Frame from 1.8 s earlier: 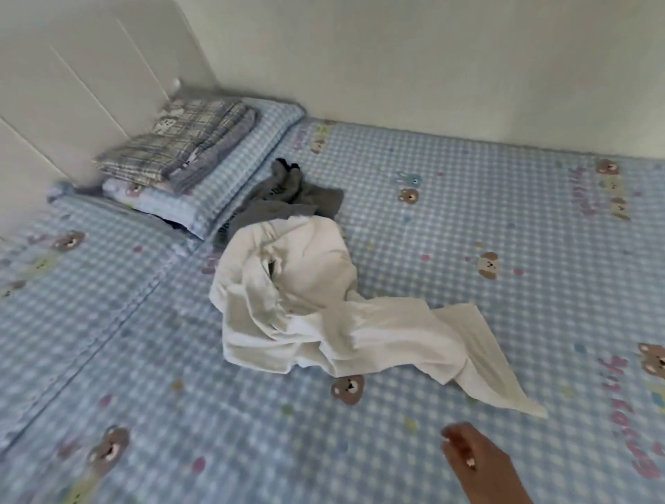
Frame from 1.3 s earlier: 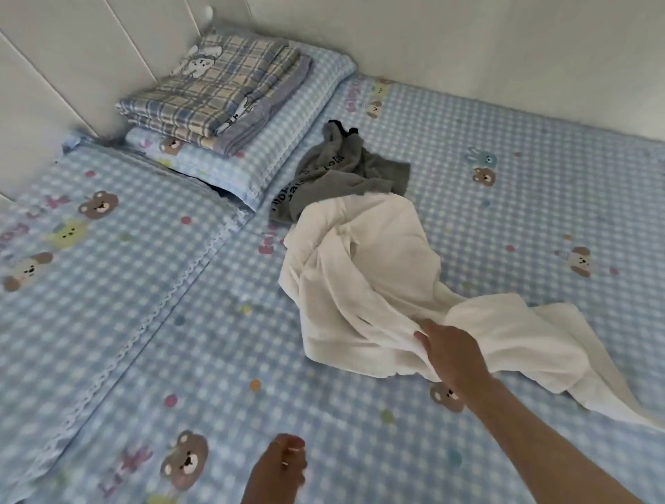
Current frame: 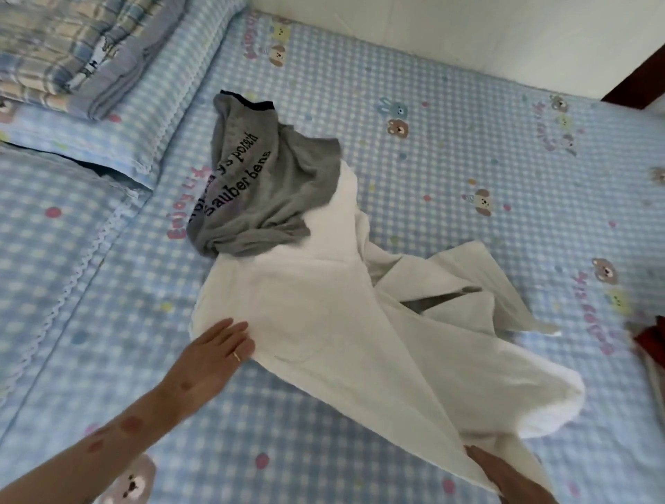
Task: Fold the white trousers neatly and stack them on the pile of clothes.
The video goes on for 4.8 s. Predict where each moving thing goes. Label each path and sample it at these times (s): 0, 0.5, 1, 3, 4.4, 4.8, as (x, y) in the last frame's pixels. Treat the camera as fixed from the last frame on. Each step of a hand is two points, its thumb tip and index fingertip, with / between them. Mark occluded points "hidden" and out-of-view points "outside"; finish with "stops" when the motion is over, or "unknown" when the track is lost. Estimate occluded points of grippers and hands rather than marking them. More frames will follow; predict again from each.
white trousers: (359, 333) outside outside outside outside (232, 457)

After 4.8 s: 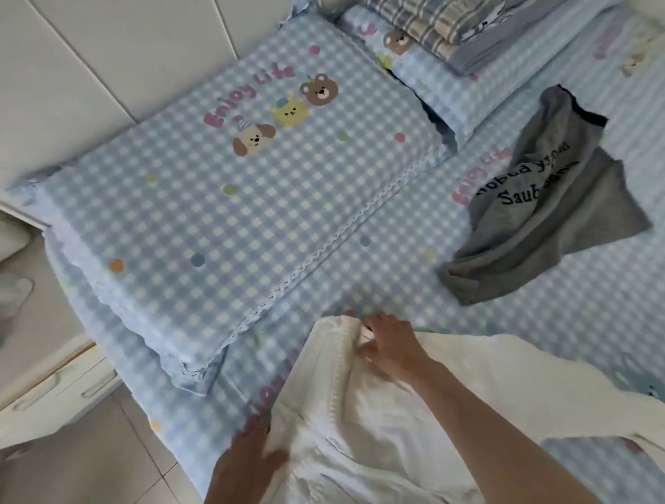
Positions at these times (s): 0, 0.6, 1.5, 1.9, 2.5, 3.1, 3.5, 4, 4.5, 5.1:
white trousers: (457, 416) (423, 359) outside outside outside outside outside outside outside outside
left hand: (288, 443)/(259, 393) (352, 257)/(377, 222) (193, 435)/(252, 421) outside/(328, 483) outside outside outside outside outside outside
right hand: (357, 345)/(362, 323) (489, 301)/(505, 290) outside outside outside outside outside outside outside outside

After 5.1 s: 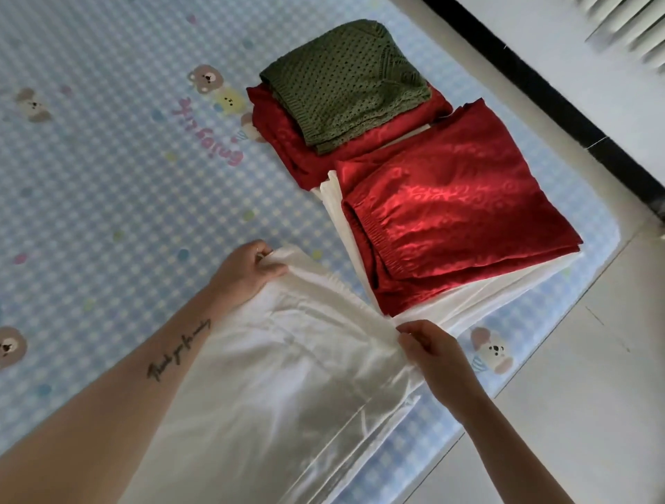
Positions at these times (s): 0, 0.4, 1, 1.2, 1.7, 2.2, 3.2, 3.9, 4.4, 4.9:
white trousers: (239, 426) (253, 427) outside outside outside outside outside outside outside outside
left hand: (286, 266)/(275, 264) (280, 272)/(277, 258) outside outside outside outside outside outside outside outside
right hand: (403, 338)/(396, 335) (400, 350)/(403, 349) (413, 380)/(420, 369) (416, 385)/(436, 372) (135, 480)/(134, 444) outside outside outside outside outside

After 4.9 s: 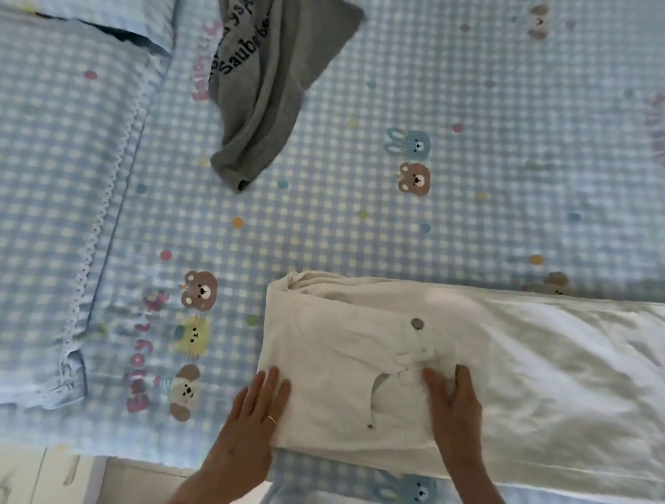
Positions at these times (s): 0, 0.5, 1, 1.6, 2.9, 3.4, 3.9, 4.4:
white trousers: (468, 379) (479, 376) (468, 370) (582, 392) (369, 375) (408, 355) outside outside
left hand: (252, 457)/(275, 396) (318, 387)/(319, 360) (357, 339)/(331, 307) (622, 338)/(627, 307) (291, 335)/(281, 302) (327, 374)/(306, 356) outside outside
right hand: (429, 372)/(441, 382) (464, 382)/(467, 392) (416, 366)/(432, 341) outside (415, 380)/(431, 363) (504, 372)/(514, 387) outside outside

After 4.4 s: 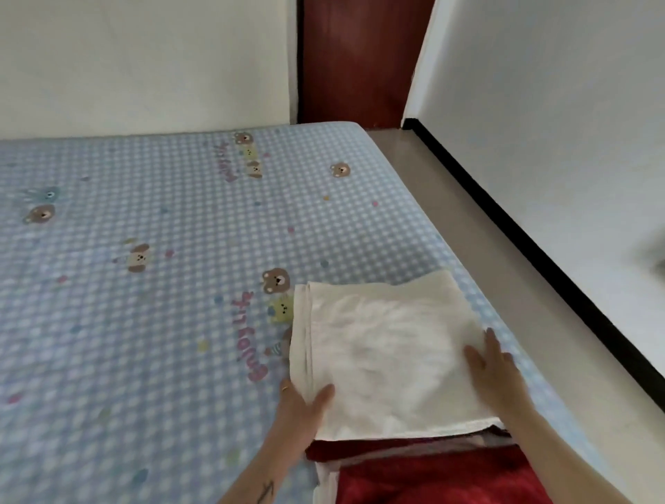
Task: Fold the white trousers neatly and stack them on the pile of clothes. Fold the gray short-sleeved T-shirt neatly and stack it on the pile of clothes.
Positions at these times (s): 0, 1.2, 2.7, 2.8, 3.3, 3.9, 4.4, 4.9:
white trousers: (390, 358) hidden hidden hidden (331, 353) stops

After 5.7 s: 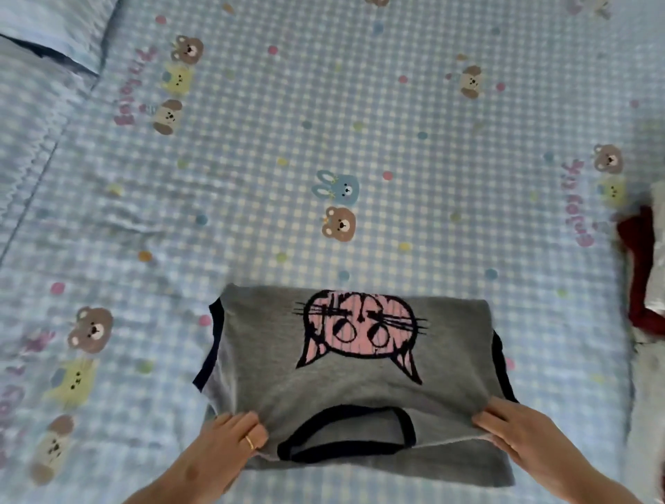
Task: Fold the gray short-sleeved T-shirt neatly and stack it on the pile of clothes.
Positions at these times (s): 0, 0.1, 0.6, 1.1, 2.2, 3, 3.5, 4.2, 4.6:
gray T-shirt with black trim: (359, 379) (358, 384) (355, 392) (366, 388) (403, 397) (483, 344) (509, 370) outside outside
left hand: (226, 498)/(257, 450) outside/(253, 469) (215, 405)/(208, 402) (222, 439)/(198, 438) (484, 476)/(478, 463) (430, 309)/(403, 297) (505, 386)/(488, 390) outside outside
right hand: (476, 434)/(480, 433) (487, 444)/(486, 451) (482, 433)/(498, 441) (242, 309)/(244, 291) (488, 324)/(472, 326) (569, 358)/(575, 368) (649, 404)/(621, 387) outside outside

